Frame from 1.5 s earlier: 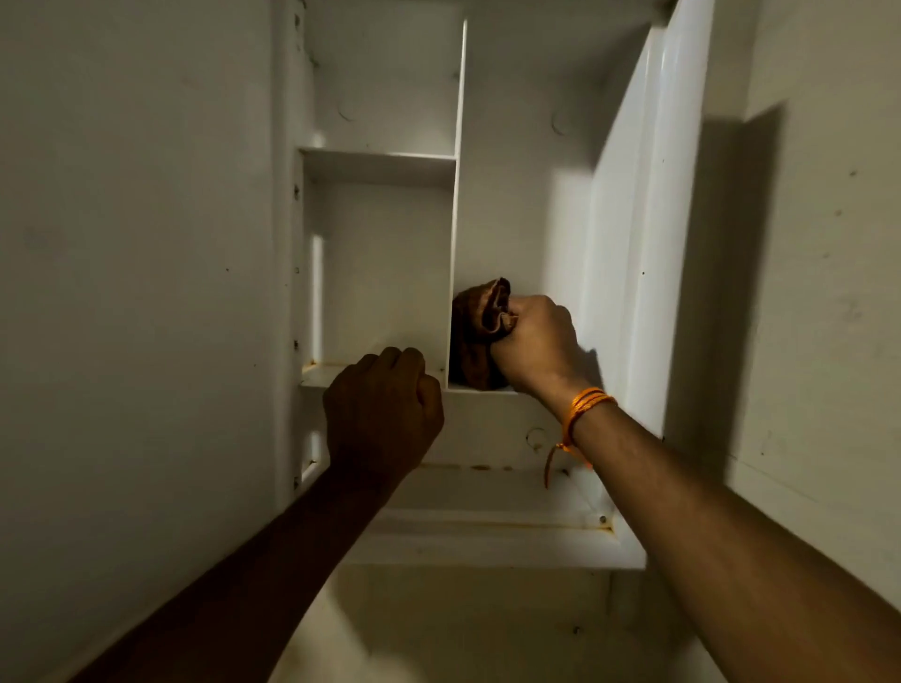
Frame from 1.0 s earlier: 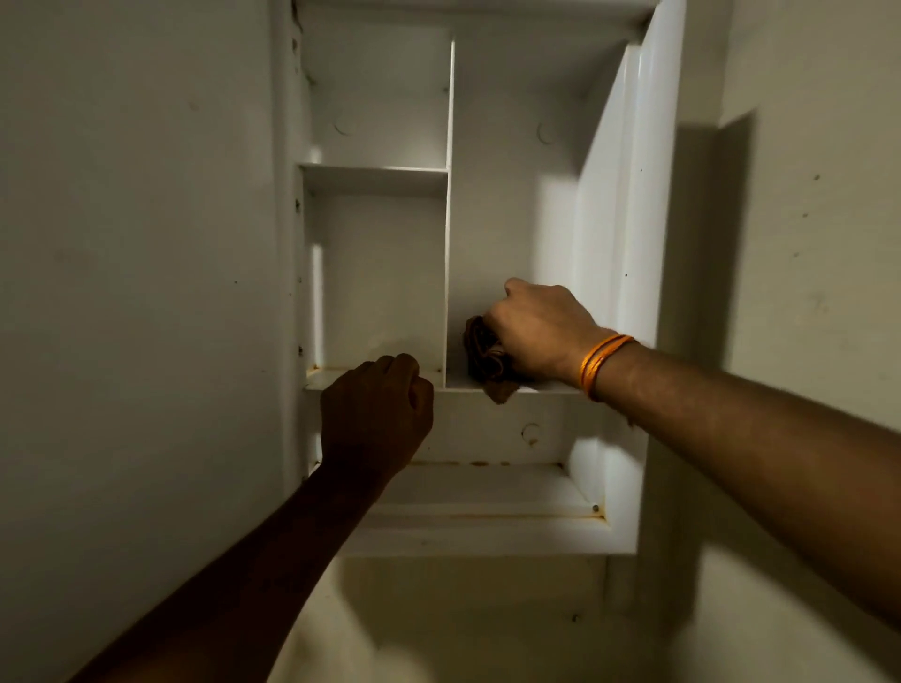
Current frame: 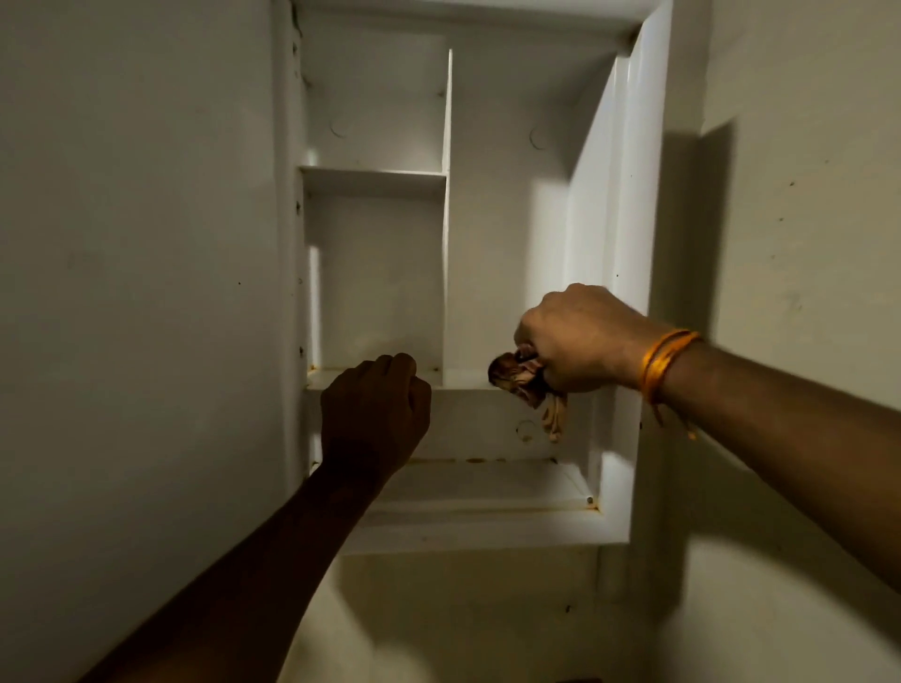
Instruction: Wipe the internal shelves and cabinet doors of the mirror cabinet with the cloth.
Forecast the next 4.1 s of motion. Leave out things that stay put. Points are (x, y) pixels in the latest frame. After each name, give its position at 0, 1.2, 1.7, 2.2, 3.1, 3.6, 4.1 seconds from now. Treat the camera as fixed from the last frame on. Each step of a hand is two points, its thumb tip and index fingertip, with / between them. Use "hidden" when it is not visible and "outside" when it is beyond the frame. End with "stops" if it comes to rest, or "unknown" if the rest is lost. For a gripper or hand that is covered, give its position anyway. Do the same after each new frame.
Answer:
brown crumpled cloth: (525, 383) (498, 352) (550, 188) (517, 363) (475, 236) (478, 354) (358, 52)
left hand: (405, 373)/(404, 383) (419, 376)/(411, 388) (416, 374)/(409, 387) (411, 372)/(406, 385) (416, 370)/(413, 381) (424, 375)/(416, 377) (419, 382)/(387, 382)
right hand: (545, 363)/(548, 357) (510, 335)/(503, 342) (559, 146)/(558, 153) (538, 360)/(534, 349) (476, 241)/(470, 222) (460, 336)/(455, 336) (388, 3)/outside

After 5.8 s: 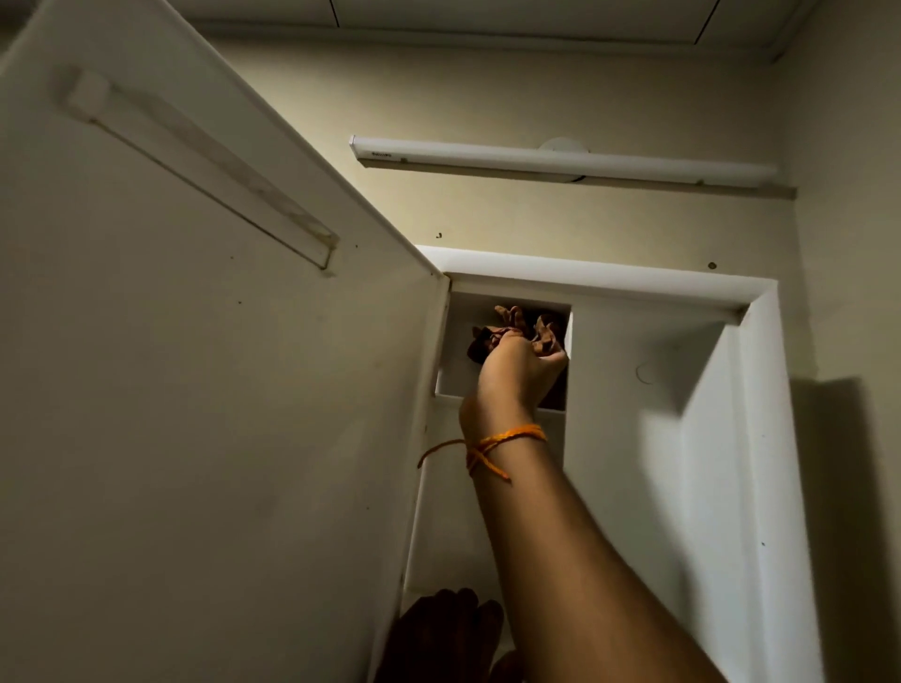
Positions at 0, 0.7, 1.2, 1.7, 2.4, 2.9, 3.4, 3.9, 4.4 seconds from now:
brown crumpled cloth: (518, 335) (455, 342) (459, 363) (502, 383) (494, 385) (473, 346) (462, 373) (493, 363) (513, 381)
right hand: (516, 343)/(540, 329) (459, 357)/(431, 342) (487, 367)/(446, 367) (514, 372)/(523, 375) (508, 367)/(511, 369) (509, 338)/(474, 328) (478, 361)/(463, 371) (509, 357)/(510, 347) (524, 358)/(527, 372)

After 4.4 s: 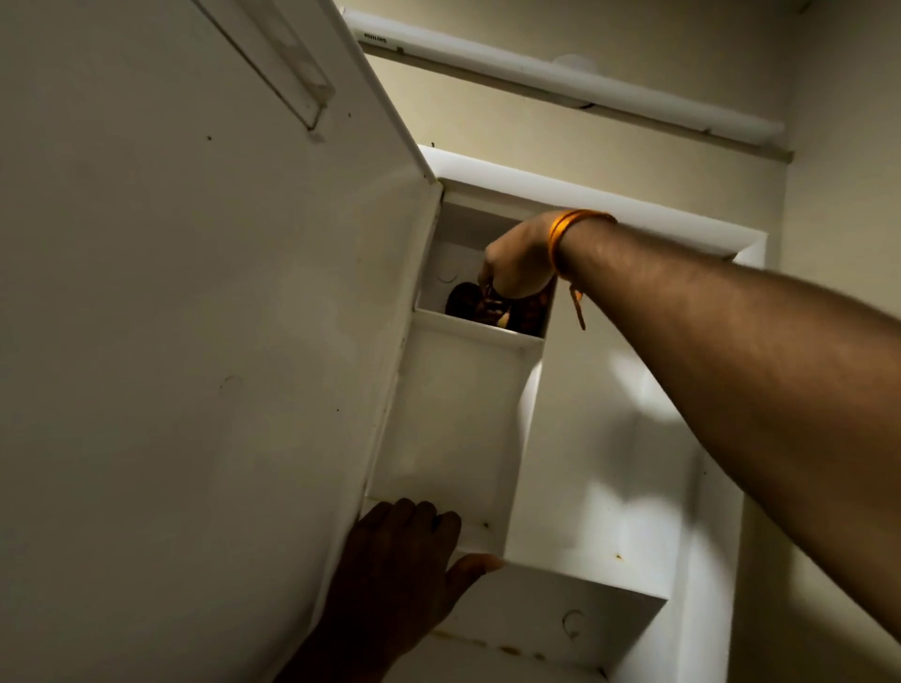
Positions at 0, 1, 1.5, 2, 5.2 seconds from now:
brown crumpled cloth: (493, 307) (513, 273) (491, 308) (511, 296) (428, 337)
left hand: (493, 554)/(433, 544) (493, 554)/(436, 544) (492, 553)/(434, 544) (492, 553)/(433, 545) (456, 566)/(436, 549)
right hand: (508, 284)/(507, 299) (514, 234)/(483, 252) (506, 289)/(503, 288) (516, 284)/(508, 306) (404, 357)/(402, 358)

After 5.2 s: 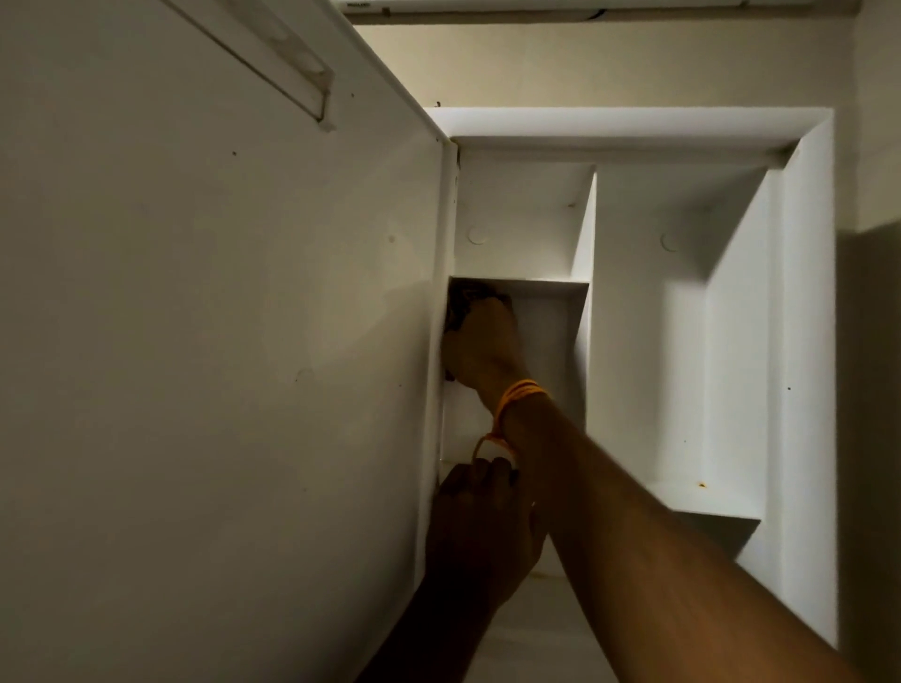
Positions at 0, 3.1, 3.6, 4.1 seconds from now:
brown crumpled cloth: (472, 301) (535, 372) (539, 432) (498, 455)
left hand: (538, 512)/(517, 499) (512, 628)/(505, 609) (522, 635)/(506, 611) (526, 637)/(513, 625)
right hand: (452, 325)/(450, 326) (538, 357)/(555, 365) (514, 456)/(539, 450) (493, 431)/(516, 441)

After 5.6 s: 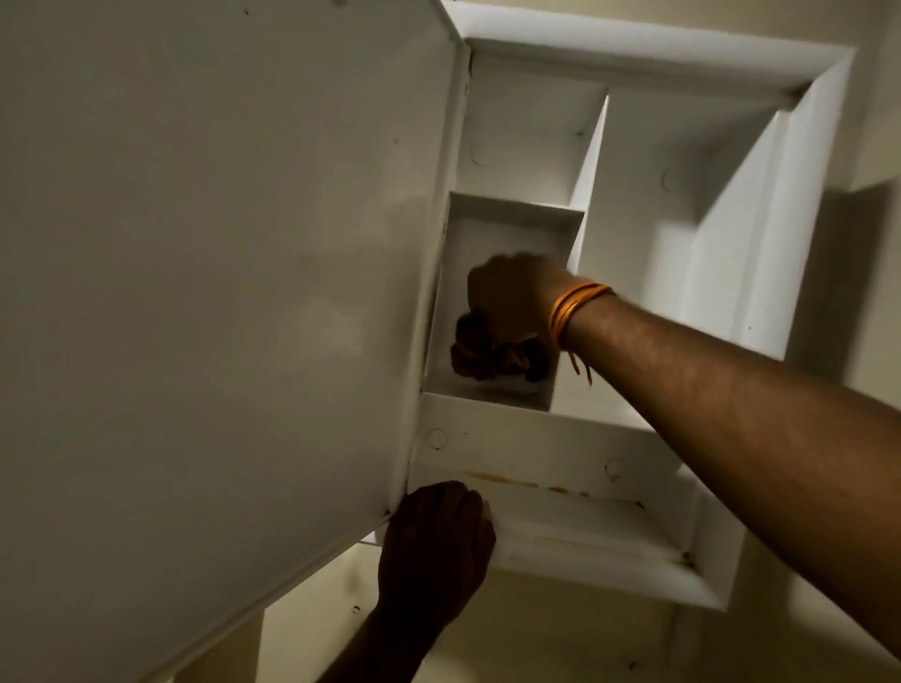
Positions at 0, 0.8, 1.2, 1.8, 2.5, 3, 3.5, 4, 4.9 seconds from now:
brown crumpled cloth: (491, 353) (504, 387) (497, 385) (500, 347) (448, 365) (495, 425) (618, 504) (563, 433) (638, 462)
left hand: (484, 517)/(474, 509) (482, 515)/(469, 505) (481, 516)/(469, 503) (483, 515)/(471, 505) (480, 513)/(469, 506) (484, 515)/(471, 503) (484, 490)/(468, 506) (493, 514)/(469, 498) (478, 509)/(467, 506)
right hand: (485, 321)/(496, 315) (502, 369)/(523, 372) (491, 355)/(506, 357) (498, 317)/(508, 310) (455, 349)/(446, 350) (527, 401)/(472, 396) (613, 520)/(615, 474) (508, 427)/(507, 417) (621, 472)/(638, 438)

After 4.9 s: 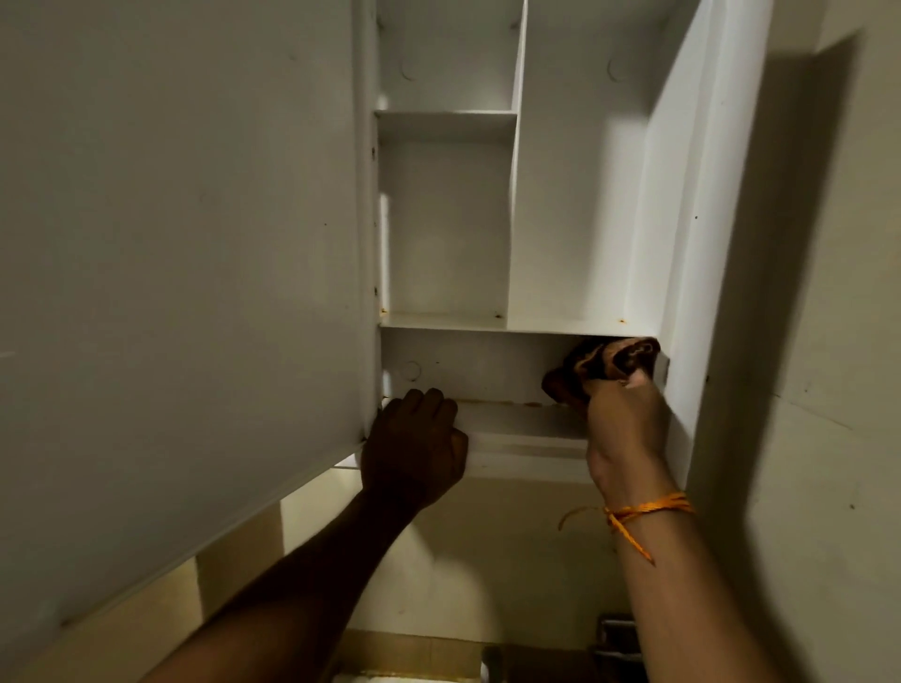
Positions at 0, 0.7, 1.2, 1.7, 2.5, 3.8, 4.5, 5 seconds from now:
brown crumpled cloth: (597, 365) (465, 356) (409, 366) (478, 393) (398, 393) (432, 398) (562, 373) (571, 385)
left hand: (449, 425)/(441, 425) (421, 462)/(431, 447) (420, 468)/(429, 433) (417, 461)/(429, 427) (417, 447)/(424, 423) (412, 452)/(421, 432) stops
right hand: (581, 376)/(597, 342) (444, 398)/(452, 332) (405, 400)/(380, 365) (468, 406)/(466, 401) (394, 385)/(384, 376) (433, 395)/(439, 388) (566, 386)/(565, 386) (564, 396)/(574, 377)

